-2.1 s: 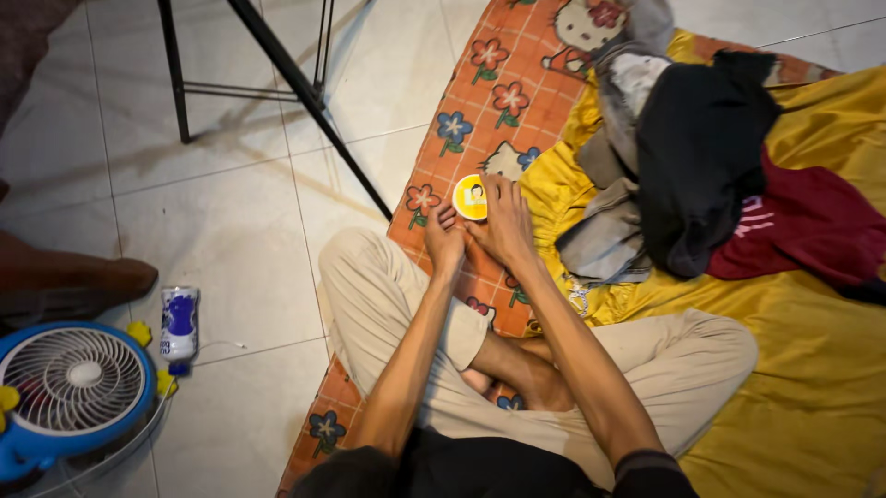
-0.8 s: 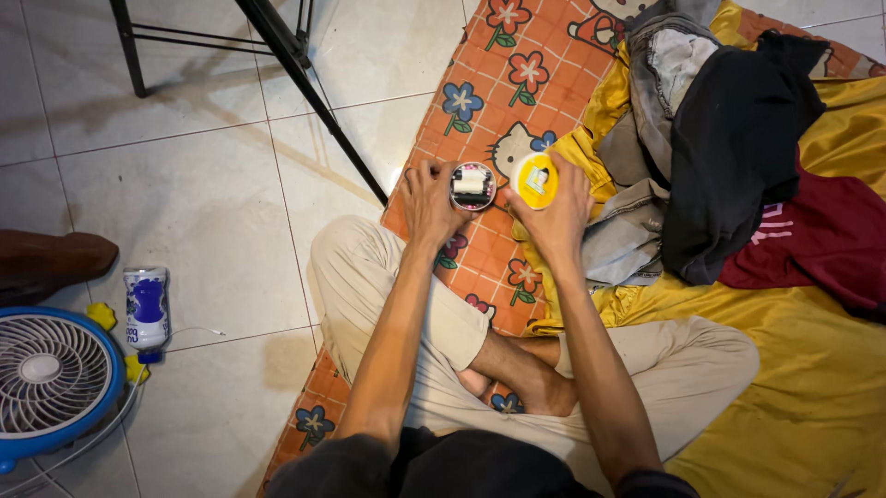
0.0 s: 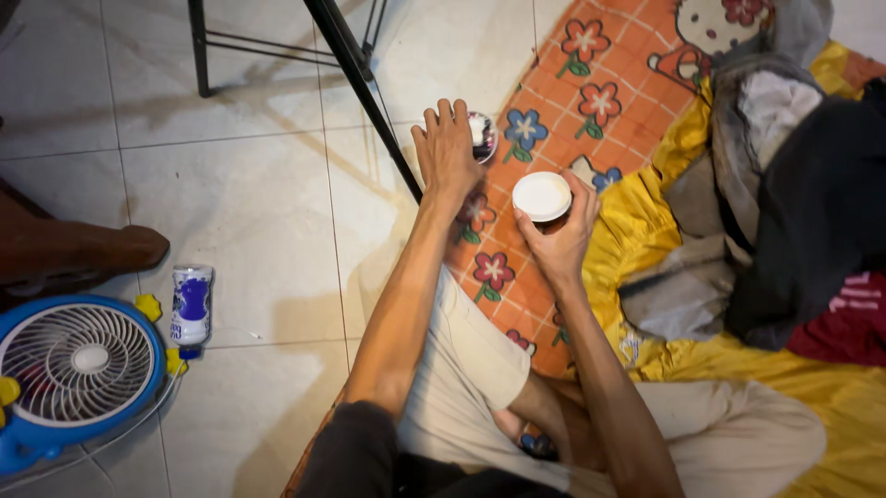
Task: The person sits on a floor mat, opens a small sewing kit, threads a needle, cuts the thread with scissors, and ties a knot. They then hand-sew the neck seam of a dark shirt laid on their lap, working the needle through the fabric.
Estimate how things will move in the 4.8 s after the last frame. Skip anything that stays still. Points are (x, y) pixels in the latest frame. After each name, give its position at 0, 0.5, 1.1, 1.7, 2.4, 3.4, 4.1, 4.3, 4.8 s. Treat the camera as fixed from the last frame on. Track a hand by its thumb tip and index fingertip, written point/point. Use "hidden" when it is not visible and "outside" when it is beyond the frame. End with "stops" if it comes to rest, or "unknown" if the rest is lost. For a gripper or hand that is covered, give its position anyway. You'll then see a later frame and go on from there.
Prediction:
round yellow and white lid: (541, 196) (485, 76) (479, 94) stops
small round sewing kit container: (478, 138) (452, 144) (450, 149) (453, 151) (453, 151) hidden (443, 140) stops
white thread spool: (478, 136) (478, 136) (478, 136) (478, 136) (479, 116) (438, 124) (466, 117) stops
black thread spool: (480, 149) (480, 149) (480, 149) (480, 149) (480, 149) hidden (528, 143) (525, 142) (516, 151)
left hand: (476, 161)/(463, 111) (446, 164)/(434, 108) (474, 183)/(426, 165) (465, 175)/(429, 145) (450, 169)/(429, 156) (441, 134)/(443, 123) (469, 129)/(474, 120) (472, 127)/(473, 120) (467, 132)/(467, 121)
right hand: (519, 212)/(566, 177) (475, 101)/(491, 60) (476, 123)/(478, 115) (462, 147)/(472, 142) (506, 123)/(505, 124) (461, 153)/(464, 143) (489, 140)/(497, 126) (489, 139)/(497, 131) (500, 150)/(503, 143)

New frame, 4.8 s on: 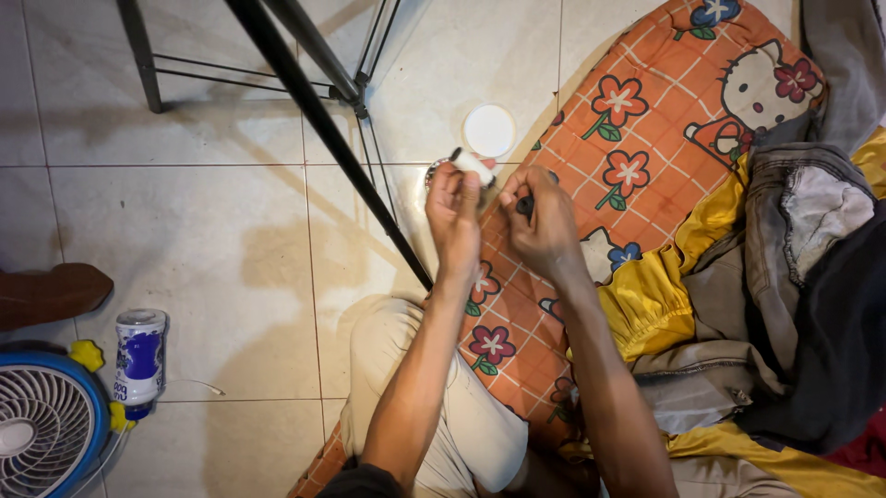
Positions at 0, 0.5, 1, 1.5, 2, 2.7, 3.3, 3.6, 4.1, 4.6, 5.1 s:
white thread spool: (473, 167) (450, 189) stops
black thread spool: (526, 205) (570, 229) (584, 264) (593, 358) (621, 387) outside outside outside outside outside outside
left hand: (472, 175)/(471, 159) (444, 199)/(441, 179) (520, 215)/(525, 202) (517, 317)/(516, 313) (522, 289)/(529, 285) outside outside outside outside (606, 483)/(606, 474) (590, 496)/(592, 478)
right hand: (508, 200)/(512, 193) (545, 215)/(552, 218) (556, 250)/(557, 253) (573, 350)/(576, 352) (589, 378)/(601, 376) outside/(679, 474) outside outside outside (656, 481)/(649, 467) (593, 484)/(590, 487)

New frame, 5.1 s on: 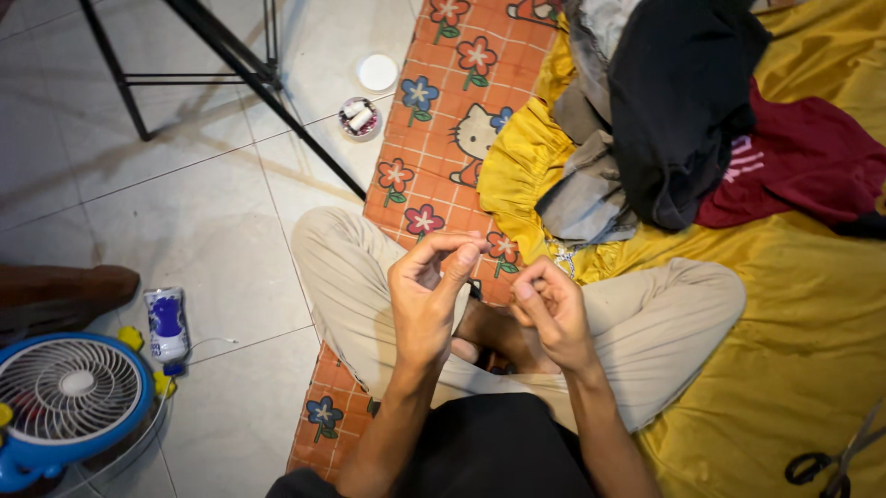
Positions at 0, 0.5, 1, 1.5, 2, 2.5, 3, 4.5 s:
left hand: (474, 249)/(476, 241) (467, 252)/(472, 248) (531, 291)/(533, 289) (513, 258)/(515, 255) (537, 270)/(544, 267) (536, 273)/(535, 264) (549, 306)/(547, 292) (454, 196)/(449, 194)
right hand: (520, 287)/(521, 294) (543, 292)/(544, 293) (553, 278)/(557, 278) (541, 285)/(550, 285) (551, 269)/(558, 268) (548, 289)/(556, 289) (550, 305)/(560, 284) outside

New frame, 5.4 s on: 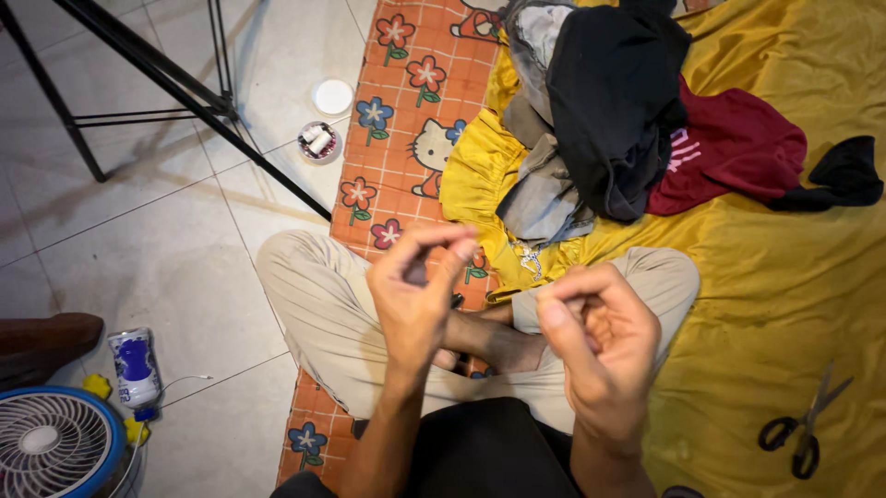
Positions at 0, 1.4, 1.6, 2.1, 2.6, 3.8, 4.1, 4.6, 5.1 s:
thin sewing needle: hidden (534, 305) (536, 309) (511, 304) (513, 316) (519, 325) stops
left hand: (468, 250)/(463, 234) (522, 307)/(520, 302) (522, 312)/(520, 307) (500, 309)/(500, 293) (506, 321)/(498, 309) (514, 338)/(504, 317) (516, 340)/(505, 323) stops
right hand: (546, 303)/(553, 298) (543, 277)/(545, 274) (549, 279)/(551, 276) (520, 315)/(528, 308) (521, 326)/(529, 318) (531, 335)/(537, 332) stops

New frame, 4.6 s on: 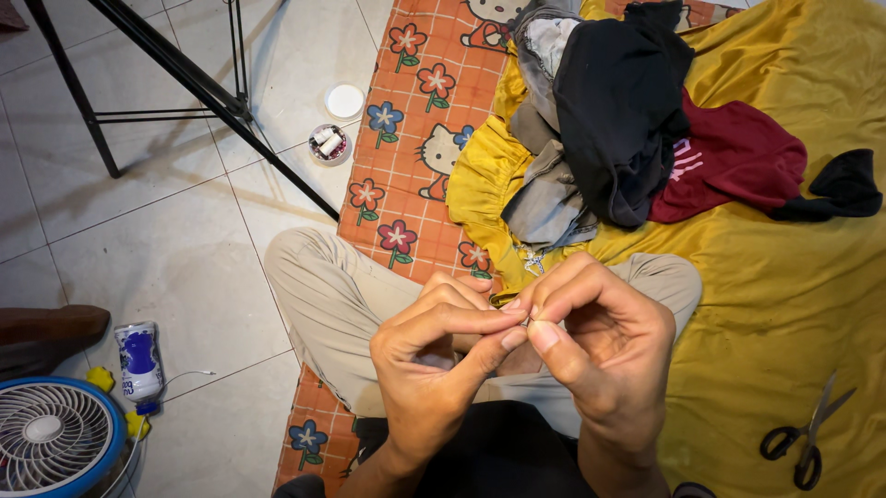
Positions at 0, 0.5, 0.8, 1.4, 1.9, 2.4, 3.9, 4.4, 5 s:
thin sewing needle: (529, 320) (531, 321) (532, 323) (532, 325) (524, 321) (517, 320) (508, 296) (507, 287) (522, 293)
left hand: (522, 336)/(513, 318) (519, 332)/(513, 319) (523, 336)/(513, 320) (522, 336)/(511, 323) (524, 332)/(505, 320) (515, 324)/(499, 315) (496, 294)/(491, 289) (495, 286)/(493, 283) (510, 297)/(509, 293)
right hand: (538, 323)/(546, 321) (539, 323)/(546, 324) (542, 325)/(548, 326) (548, 327)/(549, 333) (539, 321)/(545, 313) (536, 319)/(547, 279) (577, 269)/(551, 222) (532, 287)/(511, 281) (543, 278)/(540, 270)

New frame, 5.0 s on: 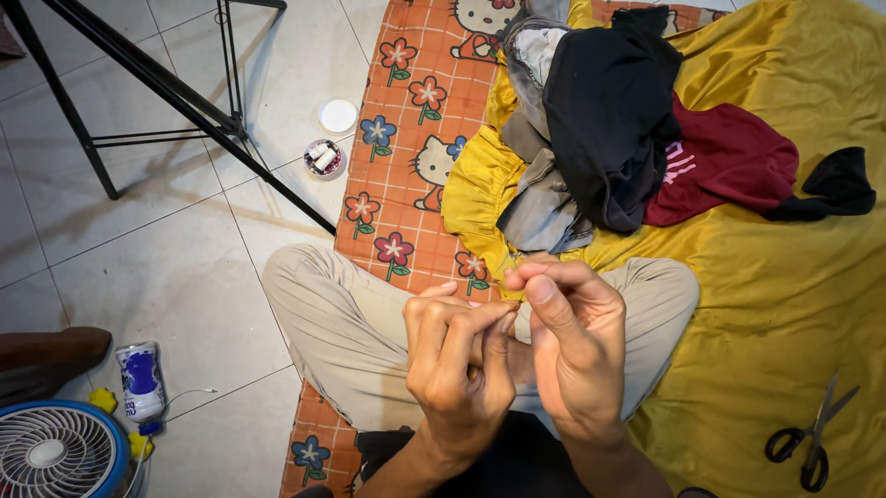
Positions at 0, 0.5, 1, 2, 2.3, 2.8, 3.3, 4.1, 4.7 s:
thin sewing needle: (518, 306) (518, 309) (501, 313) (499, 329) stops
left hand: (506, 310)/(504, 306) (512, 315)/(507, 305) (495, 324)/(488, 304) (495, 342)/(489, 329) stops
right hand: (538, 289)/(535, 281) (529, 302)/(533, 293) (516, 303)/(528, 295) (509, 322)/(523, 315) stops

